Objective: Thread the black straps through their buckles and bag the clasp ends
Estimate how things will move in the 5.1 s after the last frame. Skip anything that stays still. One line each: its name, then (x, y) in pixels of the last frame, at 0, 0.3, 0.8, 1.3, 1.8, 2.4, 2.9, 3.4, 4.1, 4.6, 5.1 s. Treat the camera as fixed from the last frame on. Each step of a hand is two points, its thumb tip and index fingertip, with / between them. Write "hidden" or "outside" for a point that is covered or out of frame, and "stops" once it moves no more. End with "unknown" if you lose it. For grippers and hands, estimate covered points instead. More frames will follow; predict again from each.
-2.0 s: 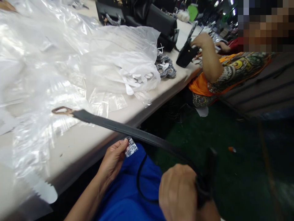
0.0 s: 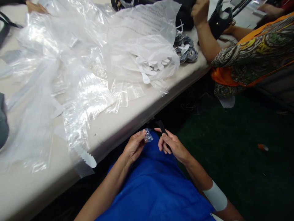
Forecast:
black strap with gold clasp: (164, 132) (166, 133) (169, 131) (165, 136) (159, 142) (161, 139) (159, 135) (158, 131) (156, 132) (197, 130) (194, 142)
small clear plastic bag: (148, 136) (145, 132) (146, 126) (147, 124) (147, 124) (150, 121) hidden hidden hidden hidden hidden
left hand: (147, 131)/(147, 134) (145, 127)/(144, 130) (145, 124)/(144, 124) (146, 123)/(145, 121) (145, 122)/(145, 122) (149, 121)/(147, 117) unknown
right hand: (163, 133)/(156, 129) (165, 141)/(158, 135) (172, 140)/(164, 133) (170, 145)/(162, 139) (166, 150)/(158, 146) (166, 145)/(157, 145) unknown

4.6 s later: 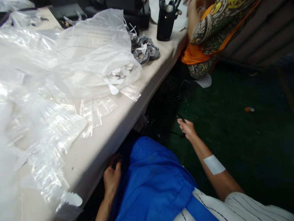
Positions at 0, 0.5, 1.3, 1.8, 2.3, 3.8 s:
black strap with gold clasp: (182, 120) (184, 131) (172, 143) (201, 130) (203, 122) (171, 105)
left hand: (120, 159)/(120, 155) (127, 161)/(124, 154) (124, 167)/(126, 162) unknown
right hand: (177, 120)/(178, 120) (180, 131)/(181, 133) (166, 143)/(168, 144) (197, 128)/(192, 127) (200, 117)/(196, 118) (168, 103)/(167, 106)

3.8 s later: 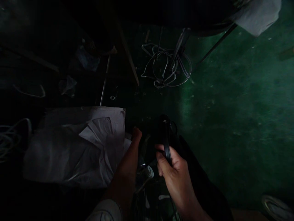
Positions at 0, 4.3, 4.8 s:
black strap with gold clasp: (167, 150) (161, 150) (160, 155)
left hand: (142, 127)/(140, 126) (141, 135)/(138, 132) (136, 142)/(133, 139)
right hand: (158, 151)/(156, 148) (154, 150)/(150, 148) (154, 157)/(150, 155)

